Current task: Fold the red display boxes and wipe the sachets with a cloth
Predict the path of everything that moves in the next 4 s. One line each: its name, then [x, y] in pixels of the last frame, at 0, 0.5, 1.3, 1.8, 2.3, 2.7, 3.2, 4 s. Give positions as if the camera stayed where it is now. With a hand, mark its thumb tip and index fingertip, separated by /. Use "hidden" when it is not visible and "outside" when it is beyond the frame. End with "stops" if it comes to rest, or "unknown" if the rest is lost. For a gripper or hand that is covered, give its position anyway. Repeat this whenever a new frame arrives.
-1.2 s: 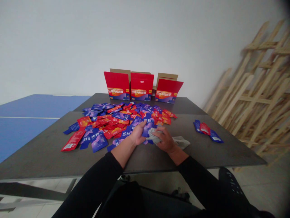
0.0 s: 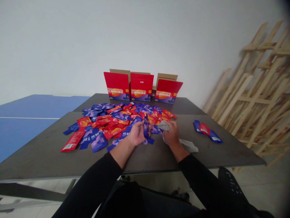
grey cloth: [165, 127] [156, 134] [159, 130] [168, 126] [156, 138] [160, 130] [163, 131] [162, 142]
blue sachet: [146, 128] [146, 127] [152, 139] [152, 134] [151, 129] [151, 141] [149, 135] [159, 120]
left hand: [146, 123]/[150, 122] [148, 125]/[150, 123] [154, 127]/[159, 131] [152, 125]/[159, 129] [152, 125]/[156, 132] [157, 129]/[159, 136] [153, 129]/[158, 131] unknown
right hand: [166, 128]/[164, 123] [157, 136]/[155, 131] [157, 132]/[155, 129] [166, 124]/[167, 122] [150, 143]/[147, 140] [159, 131]/[158, 126] [162, 128]/[163, 123] [163, 122]/[161, 126]

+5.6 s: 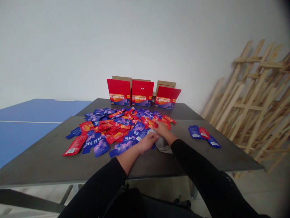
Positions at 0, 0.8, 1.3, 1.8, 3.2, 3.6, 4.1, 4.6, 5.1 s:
grey cloth: [162, 144] [162, 144] [172, 142] [158, 135] [163, 137] [167, 134] [161, 143] [161, 135] [166, 133]
red sachet: [151, 124] [153, 129] [148, 130] [146, 134] [153, 144] [153, 142] [148, 136] [151, 143] [148, 136]
right hand: [153, 127]/[155, 122] [156, 129]/[156, 129] [154, 143]/[155, 133] [157, 141]/[157, 139] [161, 134]/[159, 131] [166, 129]/[165, 128] [150, 147]/[147, 144] [159, 134]/[158, 131] [164, 130]/[164, 128]

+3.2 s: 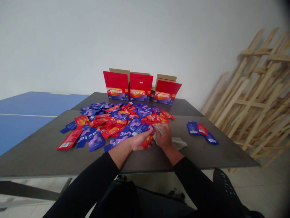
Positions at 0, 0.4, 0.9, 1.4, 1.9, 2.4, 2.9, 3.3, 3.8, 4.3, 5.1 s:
grey cloth: [159, 133] [162, 131] [156, 139] [157, 132] [162, 130] [160, 130] [157, 138] [156, 138] [159, 131] [155, 135] [159, 130]
red sachet: [149, 140] [149, 138] [145, 131] [147, 139] [144, 131] [141, 125] [145, 128] [146, 137] [148, 137] [145, 130] [149, 137]
left hand: [153, 129]/[156, 136] [152, 129]/[157, 134] [146, 124]/[152, 127] [150, 130]/[155, 131] [143, 124]/[151, 124] [142, 122]/[145, 120] [144, 121]/[152, 125] [151, 127]/[155, 133] [152, 129]/[158, 135] [146, 122]/[152, 128] [153, 130]/[154, 138]
right hand: [157, 130]/[156, 127] [163, 125]/[162, 124] [146, 143]/[143, 140] [156, 130]/[154, 127] [161, 126]/[161, 124] [159, 128]/[159, 125] [147, 142]/[144, 140] [152, 136]/[148, 133] [159, 128]/[158, 126] [154, 134]/[152, 129] [159, 128]/[158, 125]

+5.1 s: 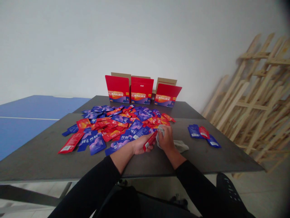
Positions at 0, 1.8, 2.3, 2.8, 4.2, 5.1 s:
grey cloth: [160, 133] [162, 141] [162, 141] [162, 141] [157, 135] [152, 143]
red sachet: [150, 140] hidden [201, 132] stops
red sachet: [165, 122] [165, 122] [165, 122] hidden [140, 130] [148, 130]
left hand: [154, 132]/[156, 141] [154, 131]/[153, 128] [152, 131]/[152, 129] [154, 132]/[154, 129] [140, 121]/[145, 120] [149, 127]/[154, 133]

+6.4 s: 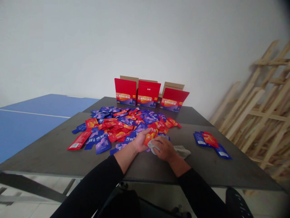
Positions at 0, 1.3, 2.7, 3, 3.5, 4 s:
grey cloth: [156, 146] [165, 136] [164, 135] [166, 136] [155, 146] [162, 136]
red sachet: [150, 136] [151, 132] [153, 148] [152, 142] [153, 132] [152, 150]
left hand: [152, 130]/[158, 131] [151, 130]/[153, 127] [161, 142]/[163, 138] [155, 134]/[160, 135] [148, 126]/[158, 130] [160, 138]/[164, 140]
right hand: [154, 147]/[150, 144] [167, 134]/[166, 131] [164, 136]/[163, 132] [166, 134]/[167, 130] [151, 150]/[147, 147] [161, 136]/[160, 132]

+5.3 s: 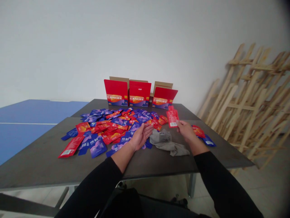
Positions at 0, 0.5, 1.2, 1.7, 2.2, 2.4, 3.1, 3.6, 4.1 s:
grey cloth: [166, 142] [166, 142] [166, 142] [166, 142] [166, 142] [166, 142] [166, 142] [158, 131] [153, 142]
red sachet: [173, 117] [194, 130] [185, 127] stops
red sachet: [161, 121] [161, 121] [161, 121] [161, 121] [164, 121] [167, 120] [143, 128] [142, 130] [146, 130]
left hand: [143, 123]/[149, 124] [145, 125]/[150, 126] [149, 129]/[150, 128] [151, 130]/[152, 129] [151, 130]/[151, 129] [150, 129]/[151, 128] [141, 123]/[148, 123] [138, 122]/[146, 124] [143, 124]/[152, 131]
right hand: [176, 121]/[174, 125] [196, 130]/[196, 133] [171, 125]/[172, 129] [162, 119]/[162, 120] [168, 118]/[167, 119] [172, 120]/[172, 124] [153, 133]/[153, 138] [157, 133]/[157, 128] [145, 151]/[142, 143]

